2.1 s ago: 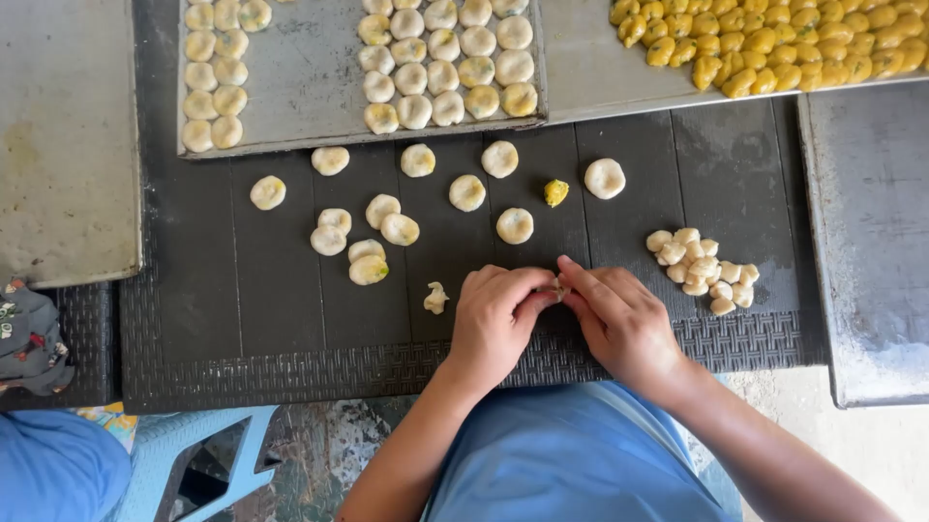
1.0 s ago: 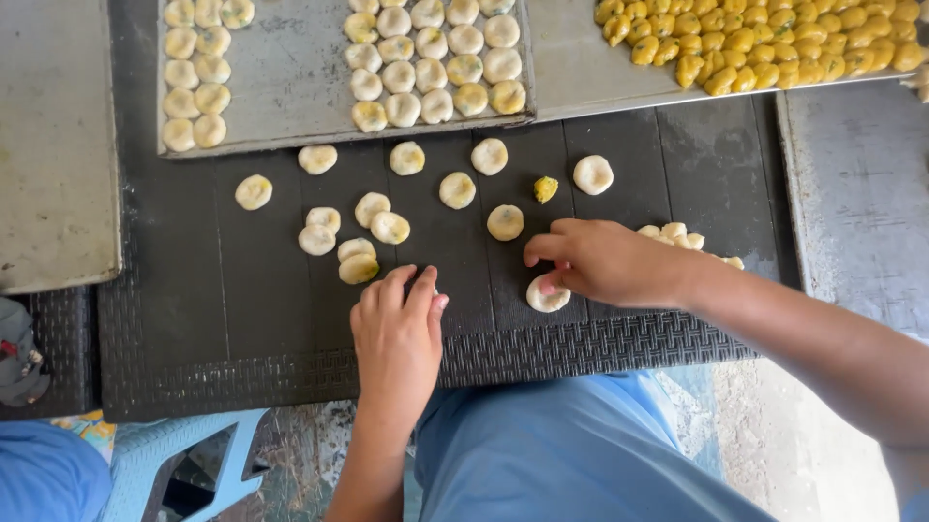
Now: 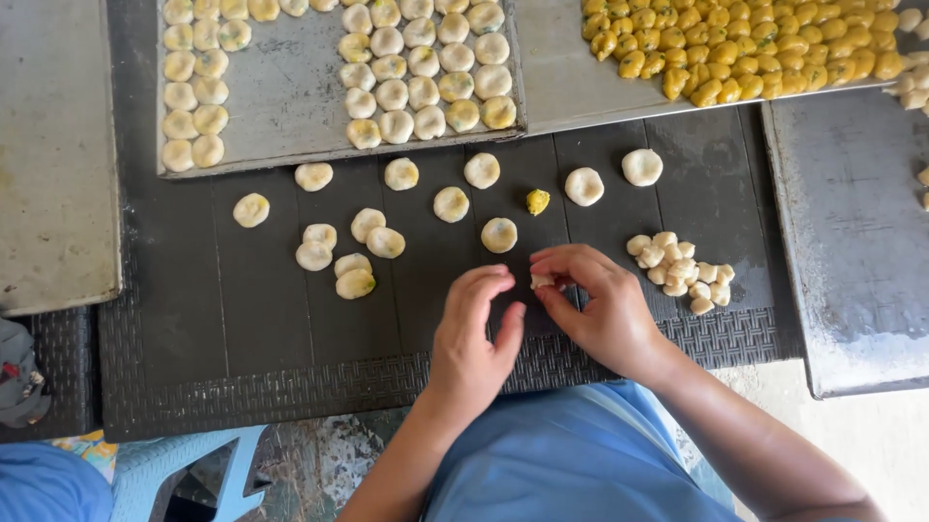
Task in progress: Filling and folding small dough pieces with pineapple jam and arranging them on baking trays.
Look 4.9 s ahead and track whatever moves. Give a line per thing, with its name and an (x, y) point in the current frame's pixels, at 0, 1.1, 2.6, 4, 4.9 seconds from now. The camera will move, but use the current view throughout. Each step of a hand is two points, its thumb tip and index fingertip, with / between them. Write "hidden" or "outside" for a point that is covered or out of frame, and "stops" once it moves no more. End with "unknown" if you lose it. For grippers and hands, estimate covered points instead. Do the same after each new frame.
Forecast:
dough wrapper shaped into a round: (541, 280) (528, 302) (541, 284) (551, 306) (542, 299)
left hand: (516, 303)/(512, 280) (542, 339)/(529, 310) (549, 305)/(534, 280) (543, 323)/(544, 311) (399, 71)/(384, 23)
right hand: (536, 286)/(535, 268) (541, 206)/(520, 201) (549, 288)/(545, 281) (540, 309)/(545, 275) (392, 122)/(402, 40)

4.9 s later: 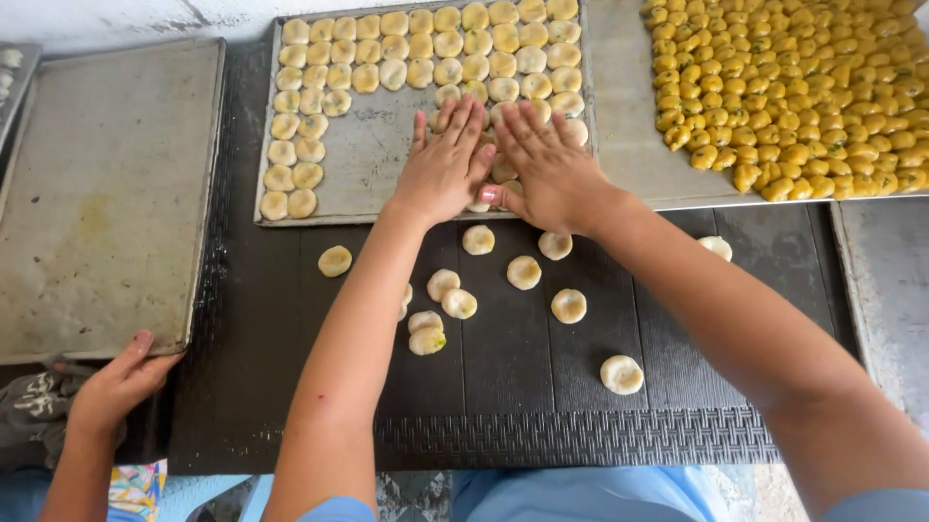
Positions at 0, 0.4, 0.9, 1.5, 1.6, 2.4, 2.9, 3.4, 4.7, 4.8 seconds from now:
metal baking tray of dough rounds: (424, 113) (424, 113) (424, 113) (424, 113) (424, 113) (447, 108) (439, 102) stops
filled dough round: (395, 232) (395, 232) (395, 232) (395, 232) (395, 232) (395, 232) (395, 232) (398, 227) (341, 84) (344, 83)
filled dough round: (478, 239) (478, 239) (478, 239) (478, 239) (478, 239) (478, 239) (478, 239) (478, 239) (363, 92) (362, 93)
filled dough round: (555, 244) (555, 244) (555, 244) (555, 244) (555, 244) (555, 244) (555, 244) (555, 244) (420, 96) (405, 83)
filled dough round: (650, 266) (650, 266) (650, 266) (650, 266) (650, 266) (650, 266) (650, 266) (650, 266) (435, 66) (418, 55)
left hand: (494, 147)/(481, 103) (500, 126)/(485, 84) (505, 105)/(498, 57) (266, 149)/(230, 137) (251, 160)/(211, 157) (279, 135)/(280, 158) (378, 220)/(356, 245) (406, 232)/(388, 212) (365, 89)/(353, 74) (366, 90)/(355, 74)
right hand: (484, 192)/(497, 119) (484, 158)/(501, 88) (499, 102)/(523, 54) (473, 101)/(505, 37) (470, 121)/(498, 62) (492, 117)/(520, 55) (659, 216)/(647, 205) (677, 264)/(666, 241) (418, 93)/(423, 80) (404, 77)/(406, 59)

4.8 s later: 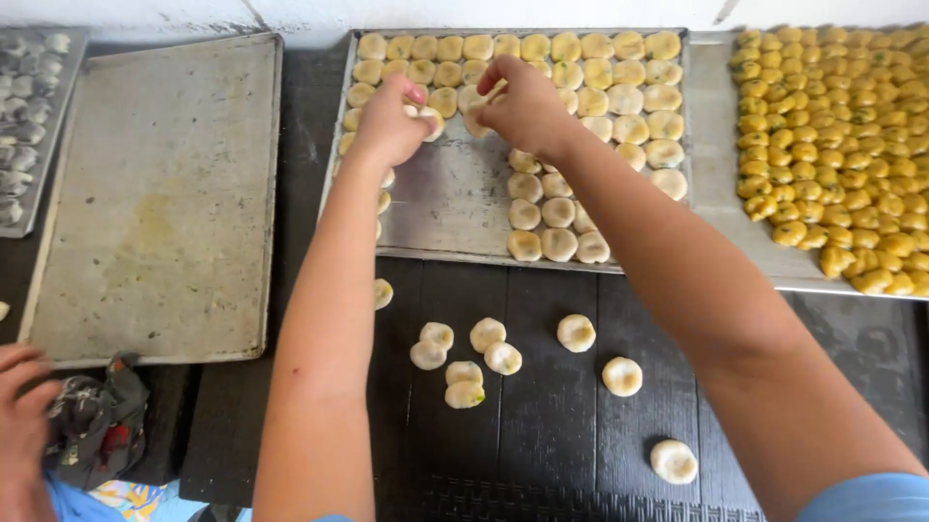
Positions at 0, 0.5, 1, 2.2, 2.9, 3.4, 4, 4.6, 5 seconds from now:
filled dough round: (380, 293) (380, 293) (380, 293) hidden hidden hidden (411, 140) (318, 156) (347, 159)
filled dough round: (411, 110) (413, 109) (428, 131) (431, 161) stops
filled dough round: (428, 123) (434, 123) (462, 139) stops
filled dough round: (478, 120) (464, 125) (493, 140) stops
filled dough round: (495, 91) (496, 109) (497, 125) (535, 152) stops
filled dough round: (576, 332) (576, 332) (576, 332) (571, 335) hidden hidden (484, 137) (498, 149) (575, 179)
filled dough round: (428, 354) (428, 354) (428, 354) (428, 354) (422, 365) (428, 159) (431, 150) (476, 166) (476, 166)
filled dough round: (502, 358) (502, 358) (502, 358) (502, 358) (500, 359) (464, 161) (484, 157) stops
left hand: (433, 120)/(424, 102) (444, 113)/(436, 111) (431, 131)/(434, 110) (402, 245)/(389, 236) (436, 373)/(418, 347) (433, 147)/(424, 140) (429, 140)/(429, 122) (344, 143)/(338, 148) (335, 150)/(329, 180)
right hand: (477, 114)/(483, 96) (466, 106)/(469, 109) (494, 125)/(490, 106) (569, 324)/(560, 323) (498, 367)/(505, 345) (459, 158)/(465, 137) (483, 130)/(473, 119) (493, 143)/(492, 135) (654, 320)/(640, 213)

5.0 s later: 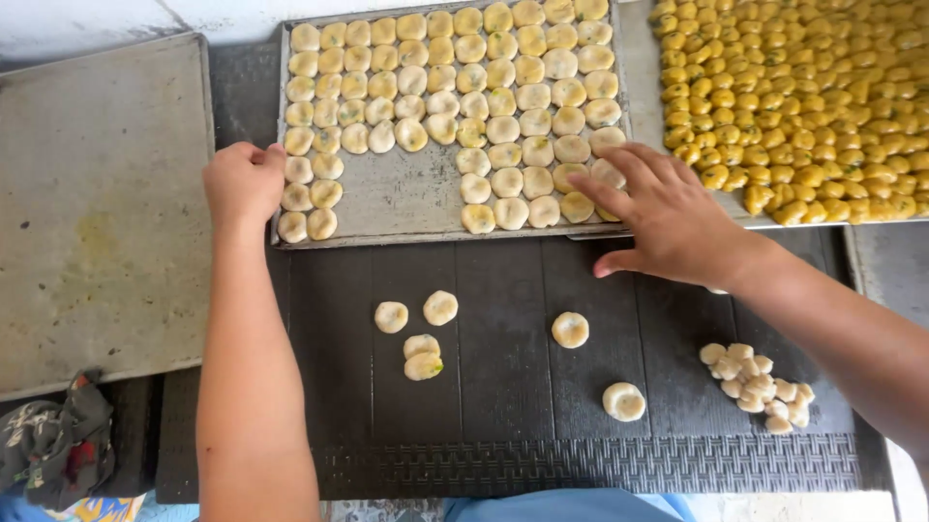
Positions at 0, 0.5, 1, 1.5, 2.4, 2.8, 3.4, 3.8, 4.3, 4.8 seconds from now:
metal baking tray of dough rounds: (453, 120) (488, 121) stops
plump white dough round: (715, 283) (715, 283) (715, 283) (719, 275) (565, 303) (538, 253) (499, 181) (473, 133) (477, 153) (479, 158)
filled dough round: (284, 153) (320, 153) (393, 170) (394, 167) (394, 167) hidden hidden hidden hidden hidden
filled dough round: (569, 329) (569, 329) (569, 329) (569, 329) (550, 331) (446, 163) (445, 160) (449, 157) (436, 166) (436, 166)
filled dough round: (390, 316) (390, 316) (390, 316) (390, 316) (417, 277) hidden hidden hidden (416, 156) (384, 197)
filled dough round: (440, 307) (440, 307) (440, 307) (440, 307) (440, 283) (415, 165) (417, 166) (412, 170) (405, 178) (396, 187)
left hand: (274, 146)/(272, 177) (323, 171)/(326, 132) (396, 166)/(388, 152) (407, 280)/(412, 265) (449, 298)/(441, 260) (420, 158)/(419, 145) (433, 134)/(431, 122) (459, 166)/(455, 155) (444, 161)/(448, 140) (386, 187)/(385, 180)
right hand: (596, 276)/(570, 175) (663, 254)/(662, 172) (713, 298)/(716, 224) (750, 283)/(738, 256) (550, 331)/(545, 313) (450, 159)/(445, 148) (443, 124)/(441, 123) (470, 131)/(466, 129) (473, 125)/(470, 132) (512, 327)/(483, 278)

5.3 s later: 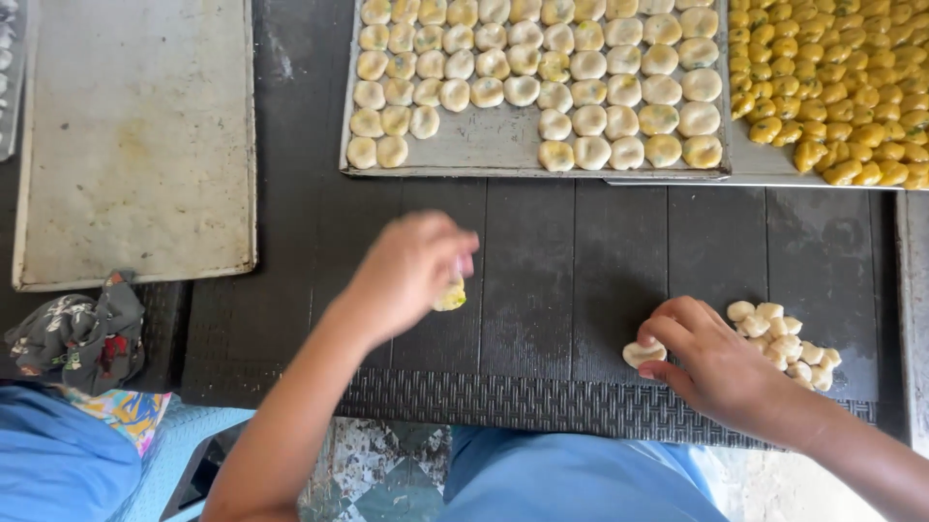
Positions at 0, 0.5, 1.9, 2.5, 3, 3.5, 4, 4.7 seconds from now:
dough wrapper shaped into a round: (643, 352) (497, 116) (484, 114) stops
filled dough round: (446, 278) (446, 278) (481, 233) (524, 116) (519, 116) (514, 116) stops
dough round with yellow-green spot: (450, 296) (437, 168) (452, 118) stops
left hand: (454, 265)/(477, 246) (447, 175)/(446, 163) (486, 236)/(492, 213) (516, 95)/(526, 94) (511, 104)/(499, 56) (509, 68)/(499, 18) (679, 216)/(709, 203) (690, 338)/(723, 338)
right hand: (646, 370)/(644, 345) (488, 127)/(484, 109) (706, 340)/(712, 301) (624, 265)/(629, 204) (503, 146)/(518, 67) (504, 74)/(512, 20) (841, 329)/(817, 288) outside

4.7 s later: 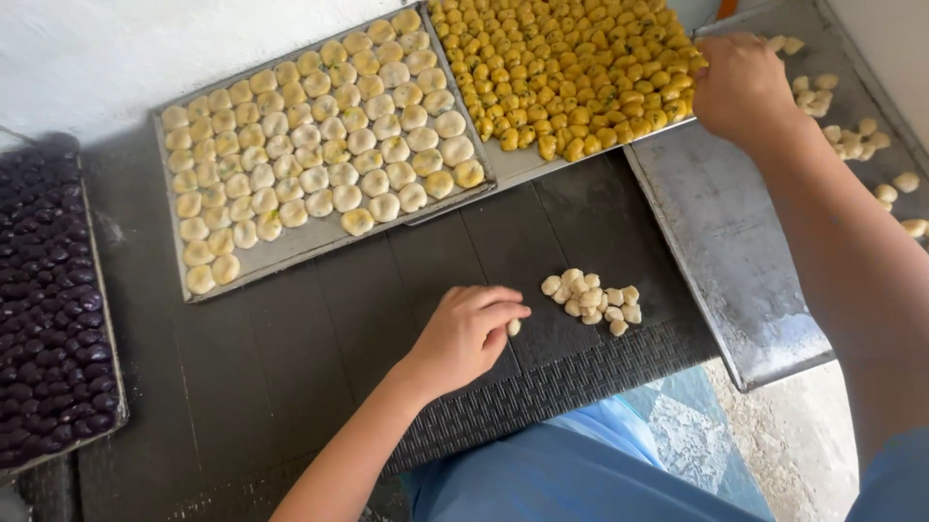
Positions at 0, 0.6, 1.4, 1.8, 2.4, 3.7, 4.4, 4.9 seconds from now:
metal dough scraper: hidden hidden outside outside (416, 20) (448, 89) (459, 116) (474, 153)
left hand: (504, 324)/(527, 313) (499, 179)/(484, 188) (499, 195)/(472, 188) (497, 191)/(472, 187) (487, 190)/(473, 189) (499, 193)/(475, 186) (501, 192)/(479, 184) (477, 180)/(457, 184)
right hand: (701, 71)/(702, 49) (492, 35)/(466, 25) (418, 20)/outside (420, 33)/(435, 22) (440, 57)/(443, 41) (456, 103)/(462, 93) (464, 138)/(468, 116) (484, 161)/(493, 147)

